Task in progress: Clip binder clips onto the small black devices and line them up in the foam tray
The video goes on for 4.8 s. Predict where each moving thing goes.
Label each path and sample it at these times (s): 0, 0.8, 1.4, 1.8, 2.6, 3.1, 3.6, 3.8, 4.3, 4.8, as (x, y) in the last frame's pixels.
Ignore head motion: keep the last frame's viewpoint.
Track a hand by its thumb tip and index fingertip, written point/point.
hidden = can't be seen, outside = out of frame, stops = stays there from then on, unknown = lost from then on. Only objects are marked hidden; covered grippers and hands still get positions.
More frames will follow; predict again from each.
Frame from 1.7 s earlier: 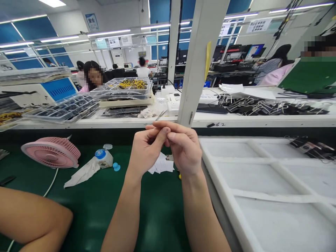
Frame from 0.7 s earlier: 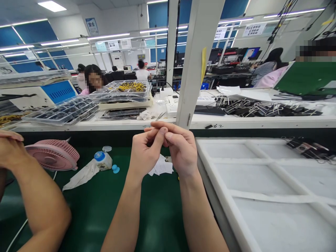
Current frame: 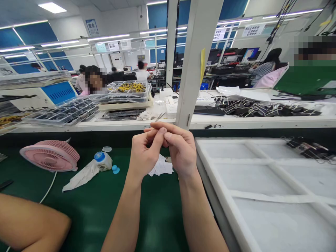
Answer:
left hand: (165, 129)/(163, 151) (166, 130)/(167, 143) (168, 130)/(168, 148) (171, 135)/(171, 135) (173, 149)/(176, 139) (171, 145)/(172, 138) (170, 145)/(172, 138) (170, 144)/(171, 138) (169, 147)/(172, 138) (166, 148)/(173, 140)
right hand: (164, 133)/(152, 126) (163, 135)/(154, 125) (167, 126)/(152, 130) (168, 128)/(155, 123) (170, 140)/(152, 124) (168, 137)/(150, 125) (166, 138)/(149, 126) (166, 136)/(149, 127) (164, 140)/(153, 127) (164, 142)/(154, 127)

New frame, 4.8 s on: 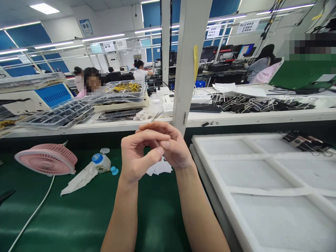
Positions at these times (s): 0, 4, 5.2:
left hand: (162, 148)/(168, 140) (196, 185)/(192, 176) (192, 180)/(187, 168)

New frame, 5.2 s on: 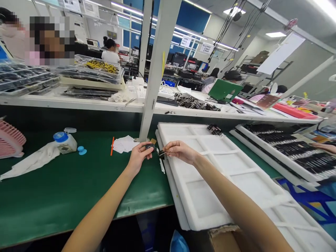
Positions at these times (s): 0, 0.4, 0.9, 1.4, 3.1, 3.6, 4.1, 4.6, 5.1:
small black square device: (150, 147) (149, 146) (150, 147) (147, 145) hidden (150, 148) (156, 151) (155, 153) (155, 156)
black binder clip: (162, 153) (159, 148) (156, 146) (160, 148) hidden (148, 154) (153, 158) (152, 160) hidden
black binder clip: hidden hidden hidden hidden hidden hidden (236, 179) (168, 152) (164, 156)
left hand: (154, 148)/(152, 143) (149, 145)/(149, 142) (154, 150)/(152, 144) (147, 142)/(149, 137) unknown
right hand: (168, 152)/(167, 150) (162, 147)/(163, 142) (156, 151)/(159, 144) (164, 150)/(166, 154) outside unknown

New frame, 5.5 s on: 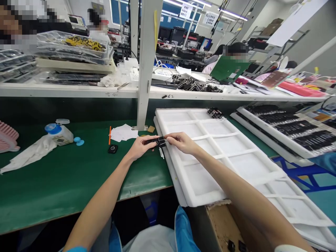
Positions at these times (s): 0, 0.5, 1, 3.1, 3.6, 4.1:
small black square device: (156, 142) (159, 144) (214, 109) hidden hidden hidden
black binder clip: (162, 141) (165, 141) (217, 111) hidden hidden hidden
left hand: (157, 143)/(160, 137) (155, 140)/(156, 131) (155, 140)/(154, 132) (126, 156)/(123, 151) stops
right hand: (166, 138)/(163, 141) (167, 140)/(164, 137) (214, 114)/(216, 114) outside unknown

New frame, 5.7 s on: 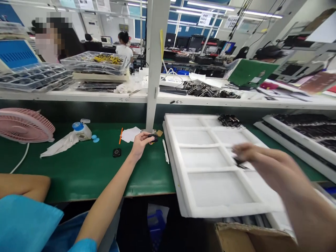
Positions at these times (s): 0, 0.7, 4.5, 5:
black binder clip: (240, 161) (164, 130) (147, 141) (150, 142)
left hand: (154, 137)/(151, 136) (155, 134)/(154, 131) (147, 132)/(150, 132) (153, 135)/(153, 133)
right hand: (244, 152)/(237, 161) (166, 125)/(165, 129) unknown

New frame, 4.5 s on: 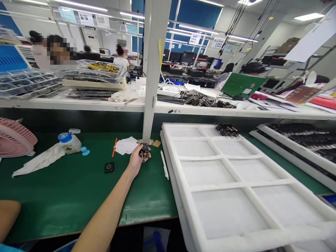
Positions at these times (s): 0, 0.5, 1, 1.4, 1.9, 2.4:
small black square device: (144, 148) (149, 148) (152, 152) (155, 152) (157, 153) (204, 126)
black binder clip: (144, 155) (148, 156) (149, 159) (152, 160) (178, 138) (199, 121)
black binder clip: hidden hidden (194, 157) (164, 151) (165, 153) (209, 131)
left hand: (144, 144)/(148, 144) (151, 148)/(150, 144) (153, 151)/(152, 147) (156, 153)/(156, 148) (160, 156)/(160, 149) (151, 145)/(149, 141)

